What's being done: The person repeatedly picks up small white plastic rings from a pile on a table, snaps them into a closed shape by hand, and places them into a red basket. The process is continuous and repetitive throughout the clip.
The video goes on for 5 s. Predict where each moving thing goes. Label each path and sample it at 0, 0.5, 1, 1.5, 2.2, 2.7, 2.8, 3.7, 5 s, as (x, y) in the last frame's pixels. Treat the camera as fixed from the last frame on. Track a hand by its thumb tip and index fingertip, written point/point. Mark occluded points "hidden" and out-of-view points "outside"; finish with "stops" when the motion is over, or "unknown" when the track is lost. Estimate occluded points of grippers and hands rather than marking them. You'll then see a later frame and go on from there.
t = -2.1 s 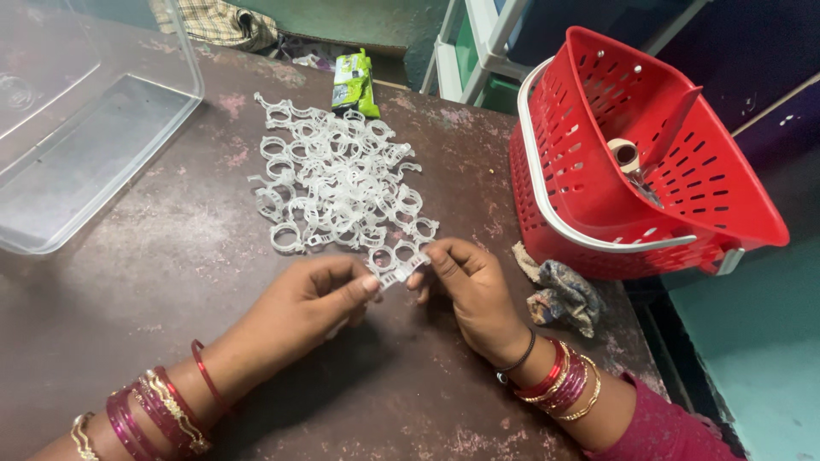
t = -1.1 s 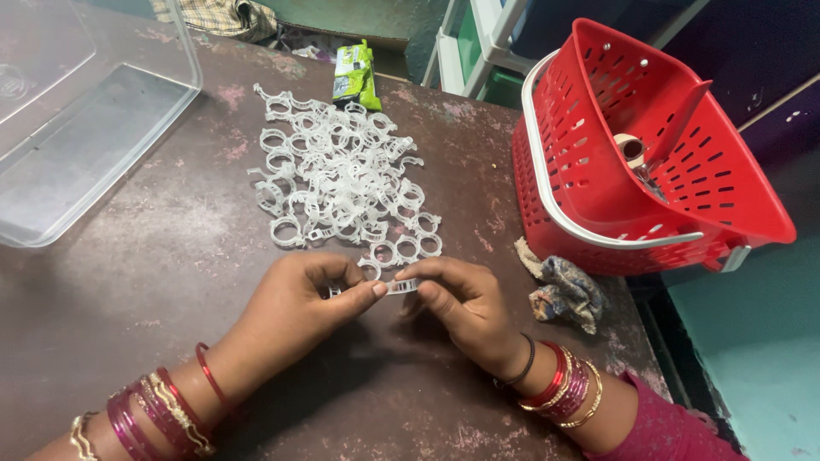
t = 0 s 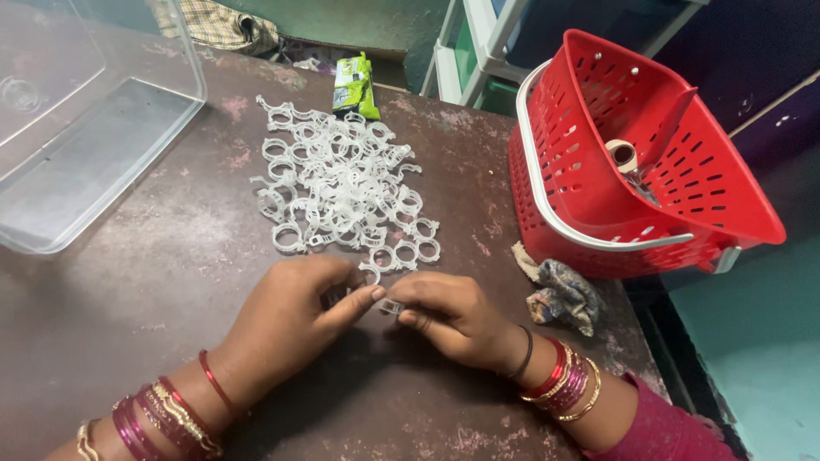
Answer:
white plastic ring clip: (391, 306) (429, 255) (651, 126) (648, 129) (595, 183) (575, 191) (573, 189) (576, 177) (399, 315)
white plastic ring clip: (336, 296) (337, 271) (337, 251) (352, 269) (346, 268) (345, 269) (345, 269) (342, 269) (394, 315)
left hand: (375, 296)/(356, 292) (329, 239)/(349, 227) (346, 269)/(355, 236) (359, 272)/(374, 243) (346, 271)/(371, 252) (346, 270)/(371, 254) (346, 270)/(372, 254) (343, 272)/(369, 250) (396, 337)/(414, 294)
right hand: (406, 314)/(394, 302) (436, 270)/(444, 262) (640, 179)/(626, 177) (643, 185)/(643, 169) (581, 215)/(595, 212) (554, 210)/(571, 203) (561, 202)/(579, 190) (564, 188)/(573, 183) (418, 330)/(422, 300)

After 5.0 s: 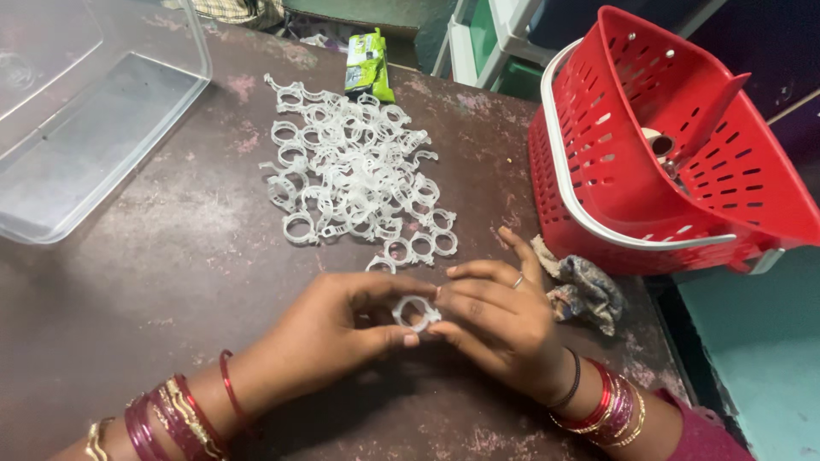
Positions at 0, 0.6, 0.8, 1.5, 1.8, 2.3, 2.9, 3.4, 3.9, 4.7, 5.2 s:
white plastic ring clip: (415, 314) (421, 330) (424, 321) (423, 328) (426, 332) (426, 327) (423, 332) (429, 325) (421, 323) (421, 330) (424, 331)
white plastic ring clip: (410, 314) (414, 330) (419, 321) (417, 328) hidden hidden hidden hidden hidden hidden hidden
left hand: (412, 337)/(431, 292) (415, 356)/(427, 310) (414, 353)/(431, 302) (416, 355)/(438, 300) (415, 357)/(434, 305) (419, 356)/(439, 303) (419, 361)/(423, 311) (420, 355)/(428, 304) (399, 338)/(424, 302) (414, 356)/(421, 311) (414, 358)/(425, 311)
right hand: (435, 330)/(440, 300) (439, 329)/(444, 320) (439, 342)/(448, 336) (440, 338)/(443, 312) (441, 338)/(446, 318) (443, 344)/(455, 334) (443, 341)/(449, 326) (446, 331)/(455, 319) (441, 336)/(441, 317) (439, 338)/(443, 317) (443, 340)/(454, 328)

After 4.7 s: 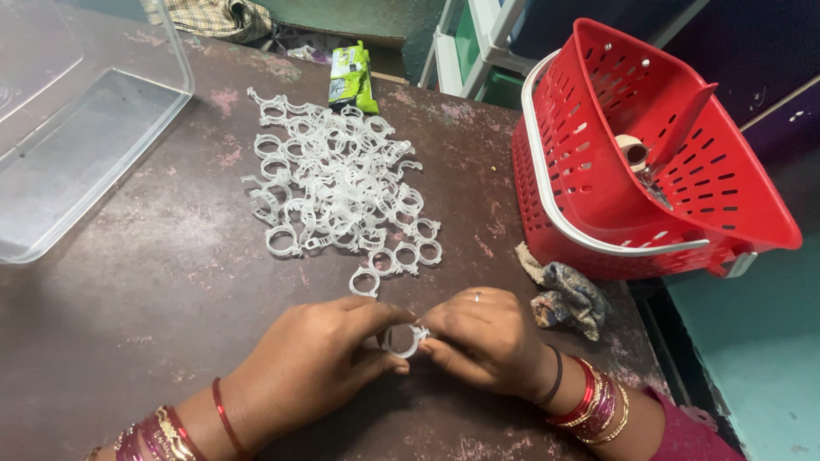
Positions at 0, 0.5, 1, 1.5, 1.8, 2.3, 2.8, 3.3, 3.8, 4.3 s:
white plastic ring clip: (404, 341) (406, 342) (409, 344) (402, 344) (404, 339) (405, 314) (383, 382) (382, 384) (718, 186) (579, 296)
left hand: (397, 368)/(404, 321) (397, 369)/(407, 321) (396, 369)/(407, 322) (381, 353)/(407, 324) (387, 357)/(406, 319) (379, 334)/(404, 291) (378, 355)/(402, 338) (334, 264)/(329, 260) (357, 309)/(350, 302) (360, 300)/(352, 295)
right hand: (422, 348)/(426, 327) (426, 351)/(437, 338) (428, 355)/(439, 341) (413, 366)/(425, 350) (421, 359)/(426, 339) (454, 324)/(460, 298) (422, 357)/(417, 334) (405, 411)/(379, 399) (698, 225)/(691, 216) (559, 266)/(553, 251)

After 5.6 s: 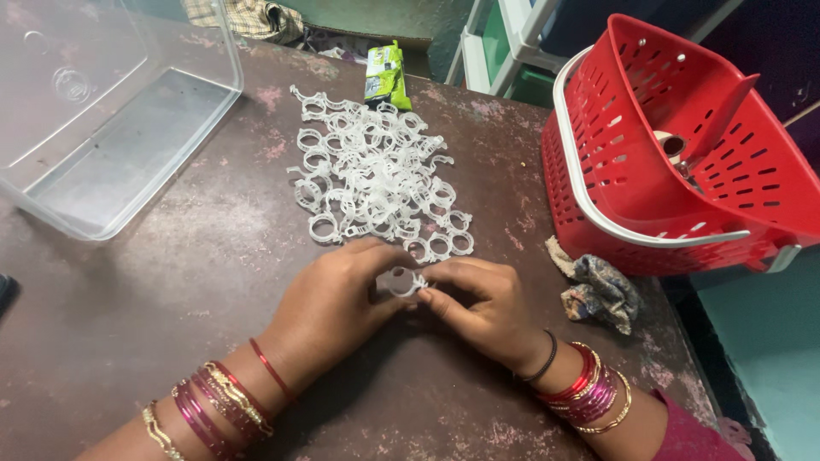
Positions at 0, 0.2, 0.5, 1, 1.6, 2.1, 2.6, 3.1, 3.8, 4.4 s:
white plastic ring clip: (404, 282) (406, 286) (413, 294) (415, 292) (416, 293) (418, 285) (424, 291) (425, 293) (427, 293) (430, 301)
left hand: (406, 303)/(410, 261) (397, 299)/(415, 262) (403, 312)/(421, 272) (408, 308)/(436, 260) (408, 304)/(428, 269) (417, 299)/(408, 284) (422, 307)/(413, 297) (420, 308)/(415, 299) (415, 300)/(415, 286) (407, 316)/(411, 312)
right hand: (426, 295)/(424, 277) (427, 303)/(425, 286) (434, 304)/(434, 294) (429, 310)/(436, 295) (434, 300)/(430, 290) (438, 293)/(433, 281) (433, 298)/(431, 287) (438, 294)/(435, 301) (436, 306)/(427, 293) (444, 311)/(439, 299)

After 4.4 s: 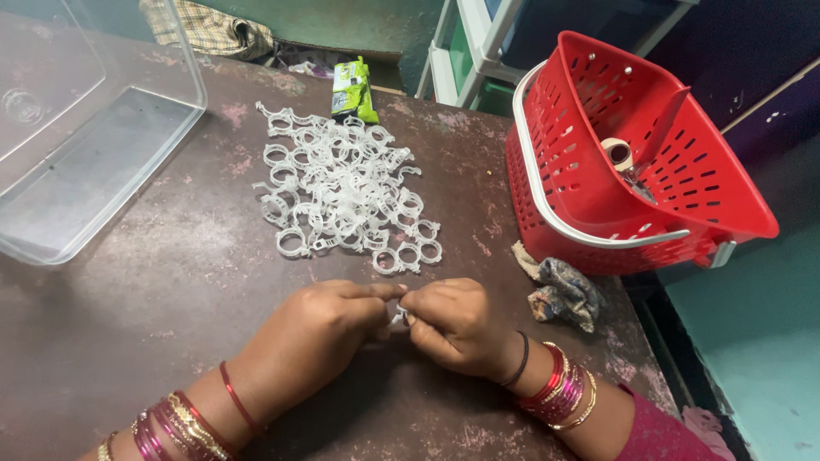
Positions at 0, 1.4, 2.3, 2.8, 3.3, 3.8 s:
white plastic ring clip: (398, 312) (397, 287) (395, 313) (391, 327) (393, 291) (397, 296)
left hand: (375, 328)/(379, 325) (373, 310)/(389, 265) (377, 329)/(397, 292) (375, 346)/(391, 336) (380, 312)/(392, 297) (395, 325)/(395, 273)
right hand: (413, 322)/(407, 309) (402, 301)/(402, 282) (419, 314)/(416, 310) (417, 332)/(408, 334) (417, 286)/(407, 287) (407, 297)/(402, 297)

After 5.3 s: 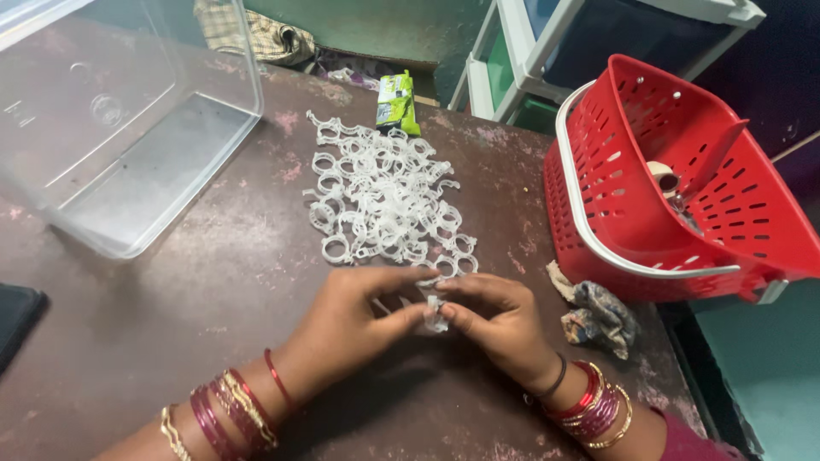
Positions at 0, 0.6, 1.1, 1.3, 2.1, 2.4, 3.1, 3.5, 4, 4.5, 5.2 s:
white plastic ring clip: (436, 318) (437, 306) (437, 319) (436, 319) (439, 306) (442, 297) (439, 298) (434, 307) (438, 316) (445, 327) (444, 315)
white plastic ring clip: (433, 312) (436, 305) (436, 318) (435, 319) (438, 306) (440, 296) (436, 298) (433, 307) (437, 317) (443, 326) (442, 315)
left hand: (428, 313)/(434, 269) (421, 314)/(434, 269) (425, 329)/(438, 284) (427, 325)/(440, 285) (416, 304)/(414, 292) (414, 296)/(420, 277) (413, 295)/(412, 283) (415, 294)/(418, 278) (414, 306)/(418, 290) (425, 317)/(427, 304) (424, 307)/(431, 277)
right hand: (447, 309)/(441, 290) (446, 329)/(441, 285) (445, 333)/(445, 306) (444, 333)/(441, 311) (444, 325)/(434, 290) (447, 313)/(438, 284) (444, 318)/(438, 289) (440, 337)/(435, 292) (442, 344)/(436, 292) (446, 352)/(449, 308) (452, 340)/(450, 295)

